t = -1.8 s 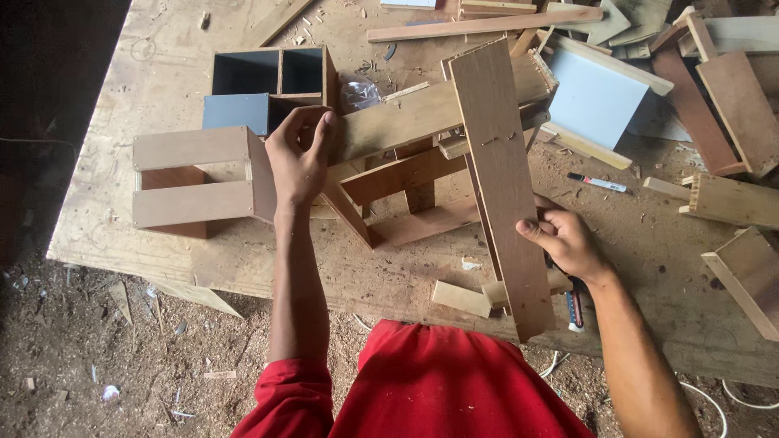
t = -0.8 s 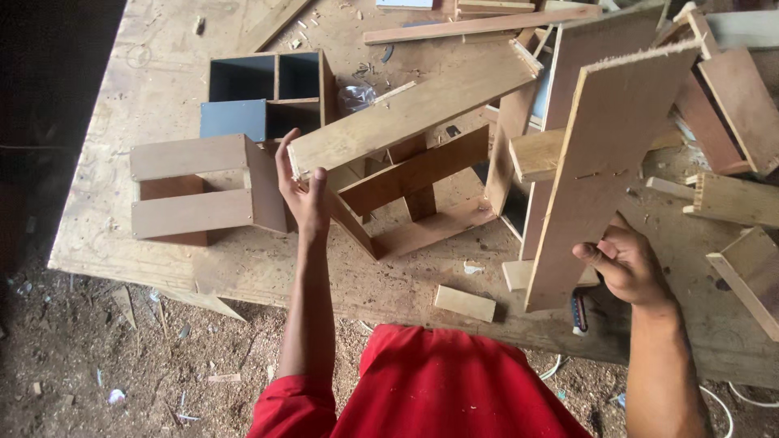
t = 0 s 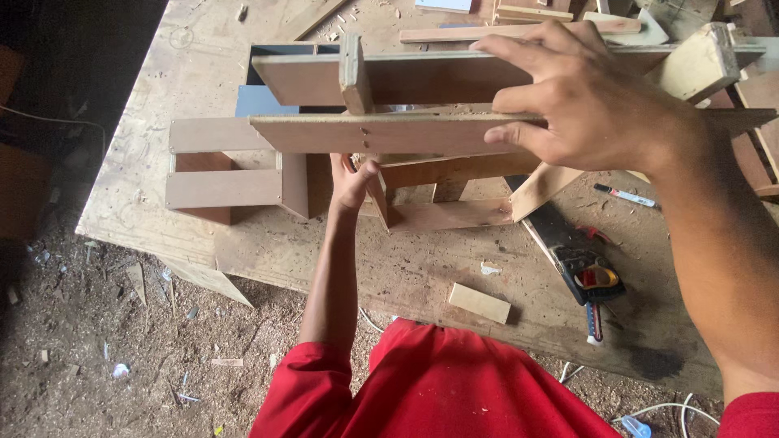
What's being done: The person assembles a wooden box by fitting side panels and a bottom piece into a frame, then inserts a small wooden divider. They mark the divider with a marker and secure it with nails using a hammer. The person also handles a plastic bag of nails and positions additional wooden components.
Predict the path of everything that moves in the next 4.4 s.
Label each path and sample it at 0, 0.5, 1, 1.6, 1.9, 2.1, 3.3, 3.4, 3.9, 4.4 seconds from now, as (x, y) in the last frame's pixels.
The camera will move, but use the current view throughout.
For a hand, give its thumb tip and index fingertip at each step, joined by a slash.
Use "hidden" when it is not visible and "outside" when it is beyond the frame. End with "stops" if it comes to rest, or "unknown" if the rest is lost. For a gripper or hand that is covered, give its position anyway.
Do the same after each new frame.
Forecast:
wooden box frame with crossed boards: (453, 172) (449, 177) (451, 182) (469, 179) (478, 191) (476, 192) (471, 198) (471, 196) (488, 213) (531, 227)
double plank assembly with crosspieces: (487, 103) (462, 116) (477, 119) (482, 114) (504, 128) (500, 124) (492, 145) (495, 143) (527, 140) (516, 86)
left hand: (375, 169)/(352, 122) (364, 176)/(347, 125) (367, 176)/(357, 138) (366, 168)/(353, 140) (379, 171)/(372, 141) (374, 170)/(362, 140) (360, 182)/(346, 159) (363, 183)/(346, 161) (378, 178)/(373, 159) (391, 153)/(401, 154)
right hand: (492, 148)/(504, 119) (467, 151)/(467, 119) unknown

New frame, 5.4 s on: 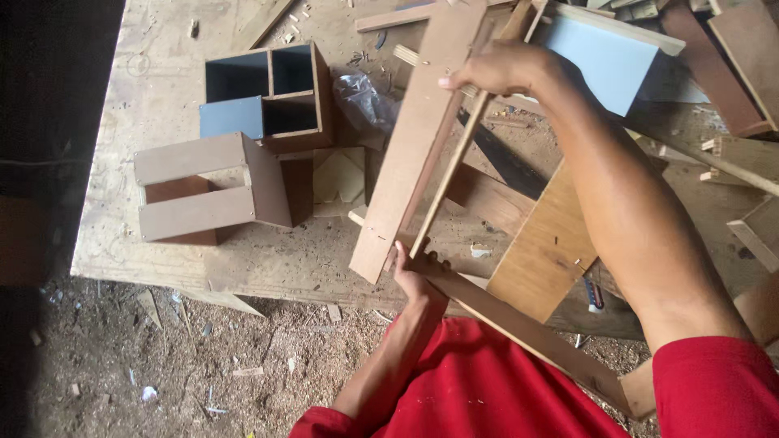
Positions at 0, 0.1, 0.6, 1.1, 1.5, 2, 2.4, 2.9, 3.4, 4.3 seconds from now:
wooden box frame with crossed boards: (554, 237) (556, 252) (559, 299) (566, 305) (562, 306) (562, 302) (575, 277) (565, 280) (524, 245) (495, 236)
double plank assembly with crosspieces: (416, 140) (433, 152) (459, 209) (461, 211) (476, 209) (482, 204) (473, 207) (457, 207) (399, 213) (378, 212)
white marker: (610, 154) (610, 154) (610, 154) (610, 154) (610, 154) (610, 154) (610, 154) (610, 154) (610, 154) (597, 184)
left hand: (393, 243)/(425, 239) (404, 248)/(435, 248) (429, 270)/(450, 278) (445, 269)/(423, 265) (477, 266)/(462, 212) (473, 257)/(457, 206) (472, 251)/(458, 200) (457, 254)/(437, 201) (420, 255)/(385, 215) (414, 249)/(402, 230)
right hand: (445, 86)/(452, 76) (463, 102)/(468, 96) (497, 162)/(512, 172) (501, 172)/(511, 182) (506, 176)/(513, 187) (509, 186)/(532, 179) (559, 208)/(570, 183) (697, 254)/(752, 232) (637, 190)/(650, 176) (602, 194)/(611, 192)

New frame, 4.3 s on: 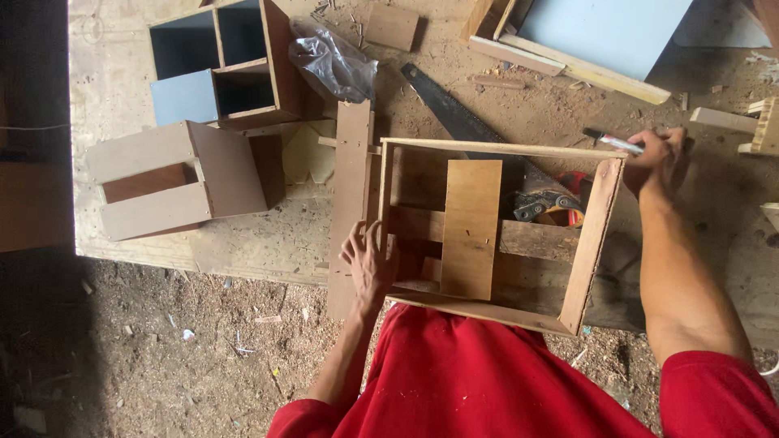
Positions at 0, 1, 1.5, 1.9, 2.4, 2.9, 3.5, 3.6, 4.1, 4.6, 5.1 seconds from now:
white marker: (615, 142) (483, 260) (554, 189) (489, 224) (470, 201) (470, 185) (469, 184) (472, 188) (472, 184) (467, 179) (466, 176)
left hand: (395, 242)/(379, 223) (466, 282)/(465, 282) (427, 265)/(423, 278) (465, 231)/(441, 212) (462, 225)/(443, 212) (463, 228)/(445, 213) (445, 209)/(430, 205) (437, 205)/(422, 206) (438, 207)/(419, 206) (450, 214)/(433, 204) (453, 214)/(434, 204)
right hand: (624, 149)/(636, 145) (475, 261)/(472, 263) (552, 188)/(548, 191) (485, 218)/(491, 214) (472, 203)/(475, 199) (474, 195)/(475, 189) (474, 192)/(476, 186) (478, 189)/(480, 184) (476, 192)/(479, 185) (473, 188)/(474, 182) (472, 182)/(477, 177)

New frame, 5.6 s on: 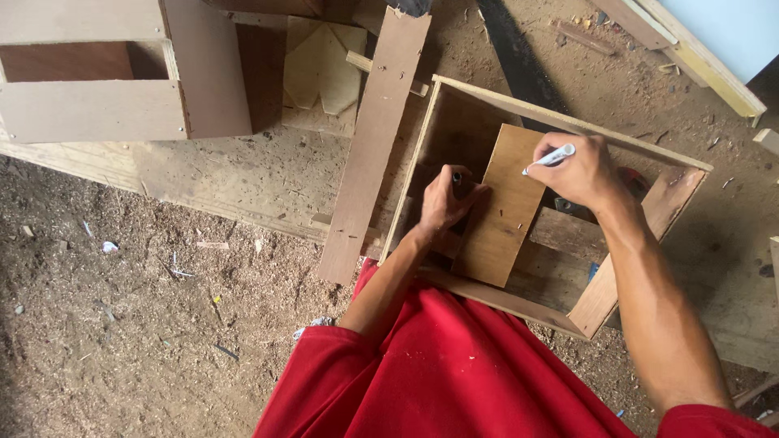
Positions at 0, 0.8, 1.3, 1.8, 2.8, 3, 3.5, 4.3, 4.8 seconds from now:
white marker: (550, 158) (549, 151) (547, 152) (542, 153) (542, 162) (519, 163) (493, 181) (468, 102) (468, 102)
left hand: (484, 189)/(463, 172) (484, 188)/(463, 171) (483, 187)/(463, 171) (482, 188)/(462, 172) (484, 188)/(465, 172) (483, 187)/(467, 175) (472, 191)/(468, 179) (485, 196)/(470, 163) (484, 195)/(478, 183)
right hand: (528, 161)/(537, 157) (533, 161)/(537, 156) (532, 160)/(537, 156) (528, 159)/(533, 157) (521, 165)/(528, 161) (502, 170)/(504, 164) (473, 191)/(475, 181) (508, 174)/(513, 141) (518, 190)/(517, 179)

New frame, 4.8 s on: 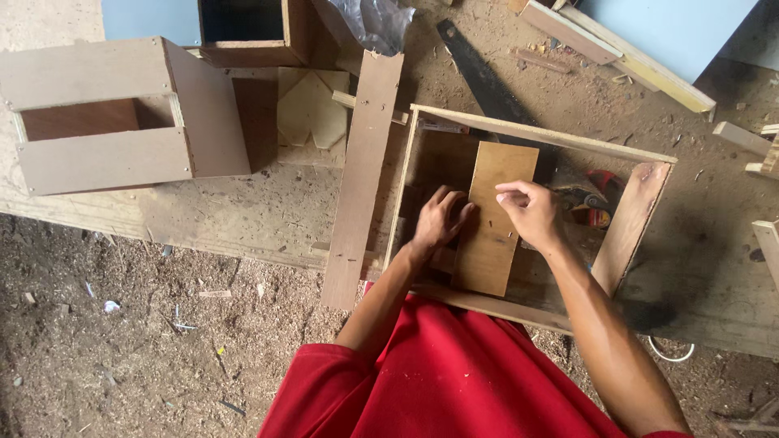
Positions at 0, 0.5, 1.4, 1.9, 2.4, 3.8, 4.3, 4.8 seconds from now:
small nail: hidden hidden hidden hidden hidden outside (413, 24) (384, 0)
left hand: (470, 205)/(464, 195) (472, 202)/(464, 192) (404, 96)/(399, 69) (387, 65)/(388, 49) (401, 59)/(389, 50) (400, 59)/(389, 44) (397, 58)/(385, 55) (399, 56)/(386, 57)
right hand: (501, 198)/(500, 188) (472, 169)/(471, 164) (391, 72)/(391, 64) outside outside outside (412, 21)/(416, 20) outside/(390, 3)

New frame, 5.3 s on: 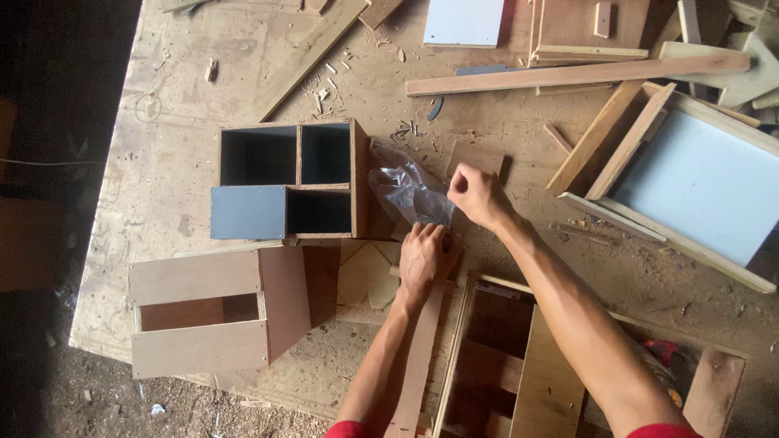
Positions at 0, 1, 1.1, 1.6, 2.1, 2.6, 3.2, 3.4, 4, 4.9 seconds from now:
small nail: (453, 191) (561, 357) (560, 354) (564, 353) (565, 356) (565, 355) (567, 348) (565, 344) (564, 345) (559, 349)
left hand: (458, 241)/(445, 241) (545, 365)/(526, 334) (543, 365)/(524, 334) (546, 366)/(527, 329) stops
right hand: (451, 189)/(455, 188) (562, 361)/(564, 357) (561, 359)/(564, 356) (567, 356)/(567, 356) (568, 351)/(570, 350) stops

